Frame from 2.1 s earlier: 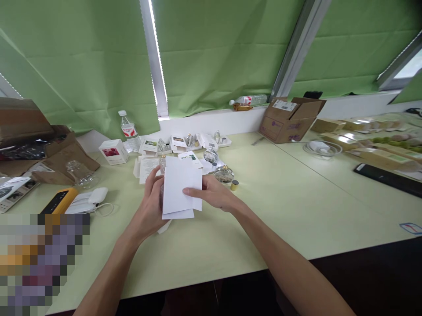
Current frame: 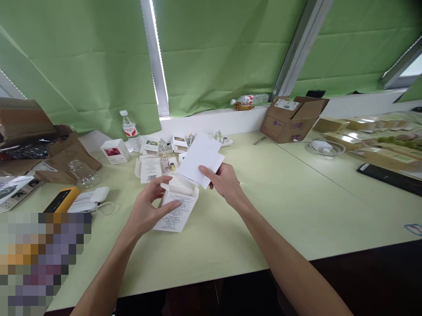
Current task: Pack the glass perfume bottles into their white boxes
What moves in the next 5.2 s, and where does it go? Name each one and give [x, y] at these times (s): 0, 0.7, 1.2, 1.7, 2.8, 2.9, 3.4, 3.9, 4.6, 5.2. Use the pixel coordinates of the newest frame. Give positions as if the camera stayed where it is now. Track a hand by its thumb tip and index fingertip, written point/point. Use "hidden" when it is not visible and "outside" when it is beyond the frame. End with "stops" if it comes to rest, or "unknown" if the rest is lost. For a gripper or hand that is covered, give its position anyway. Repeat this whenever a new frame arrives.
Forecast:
white folded card insert: [200, 161] [197, 162] [192, 167] [194, 167] [194, 169] [194, 169] [193, 171] [192, 172] stops
right hand: [200, 167]/[203, 172] [198, 170]/[200, 173] [194, 176]/[196, 177] [195, 175]/[198, 176] [195, 178]/[198, 178] [195, 178]/[198, 178] [194, 173]/[197, 181] [196, 171]/[197, 178] [202, 164]/[200, 167] [206, 163]/[203, 166]

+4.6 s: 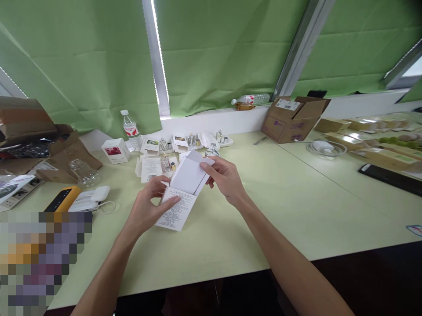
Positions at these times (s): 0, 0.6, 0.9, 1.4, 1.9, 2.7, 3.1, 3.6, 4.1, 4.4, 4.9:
white folded card insert: [191, 174] [191, 174] [191, 174] [190, 175] [188, 178] [186, 183] stops
right hand: [204, 164]/[201, 167] [207, 162]/[204, 166] [205, 164]/[203, 166] [204, 167]/[201, 160] [203, 168]/[198, 165] [197, 178]/[192, 176] [194, 183]/[189, 182] stops

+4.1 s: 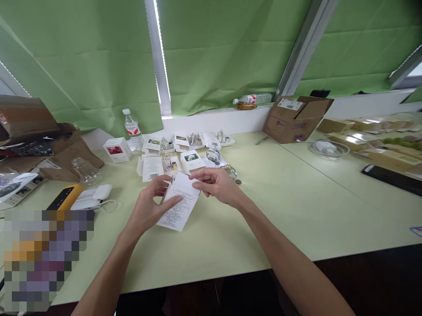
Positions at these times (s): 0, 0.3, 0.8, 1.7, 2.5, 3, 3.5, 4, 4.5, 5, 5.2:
white perfume box with printed text: [178, 209] [178, 209] [178, 208] [178, 207] [176, 201] [176, 200] [176, 199] [175, 215] [171, 215] [165, 208] [168, 208]
left hand: [181, 197]/[173, 182] [181, 198]/[173, 182] [180, 198]/[173, 182] [180, 197]/[172, 181] [178, 193]/[167, 173] [178, 193]/[167, 170] [177, 191]/[168, 173] [179, 196]/[173, 183] [174, 196]/[167, 184] [179, 200]/[167, 179] [180, 207]/[173, 181]
right hand: [195, 185]/[190, 182] [194, 185]/[190, 183] [194, 185]/[190, 183] [192, 187]/[189, 189] [194, 180]/[187, 186] [194, 180]/[187, 186] [198, 174]/[191, 181] [199, 172]/[195, 181] [186, 210]/[189, 219] [188, 210]/[180, 208] [189, 198]/[184, 201]

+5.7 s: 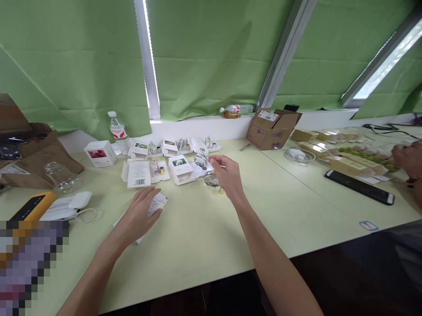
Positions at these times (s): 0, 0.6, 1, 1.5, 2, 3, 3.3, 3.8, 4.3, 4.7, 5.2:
white perfume box with printed text: [145, 213] [127, 211] [125, 213] stops
round glass perfume bottle: [212, 180] [211, 179] [208, 181] [181, 194] [173, 198] [173, 193] [174, 191] stops
small gold perfume cap: [222, 190] [222, 190] [222, 190] [222, 190] [222, 190] [197, 191] [196, 188] [195, 184] [208, 181] [206, 181] hidden
left hand: [159, 208]/[161, 192] [145, 215]/[162, 194] [150, 210]/[163, 195] [163, 199]/[167, 191] [176, 203]/[173, 188] [179, 194]/[178, 187] stops
right hand: [213, 161]/[208, 160] [214, 179]/[215, 174] [211, 181]/[210, 176] [186, 194]/[182, 188] [216, 173]/[213, 174] [200, 195]/[197, 189] [204, 192]/[201, 194] [199, 188]/[193, 186] [212, 185]/[206, 183] [199, 181]/[197, 182] [196, 190]/[185, 190]

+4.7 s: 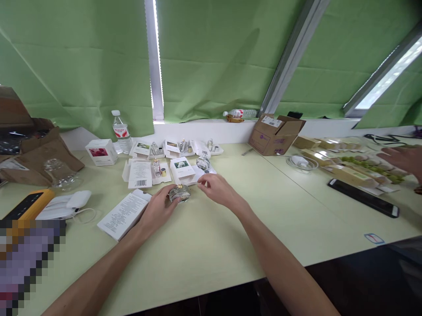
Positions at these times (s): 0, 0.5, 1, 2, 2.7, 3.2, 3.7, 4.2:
right hand: [201, 185]/[199, 186] [198, 193]/[187, 193] [197, 193]/[189, 191] [192, 188]/[190, 189] [187, 190]/[182, 187] [186, 189]/[181, 182] [185, 190]/[181, 186] [184, 190]/[181, 187]

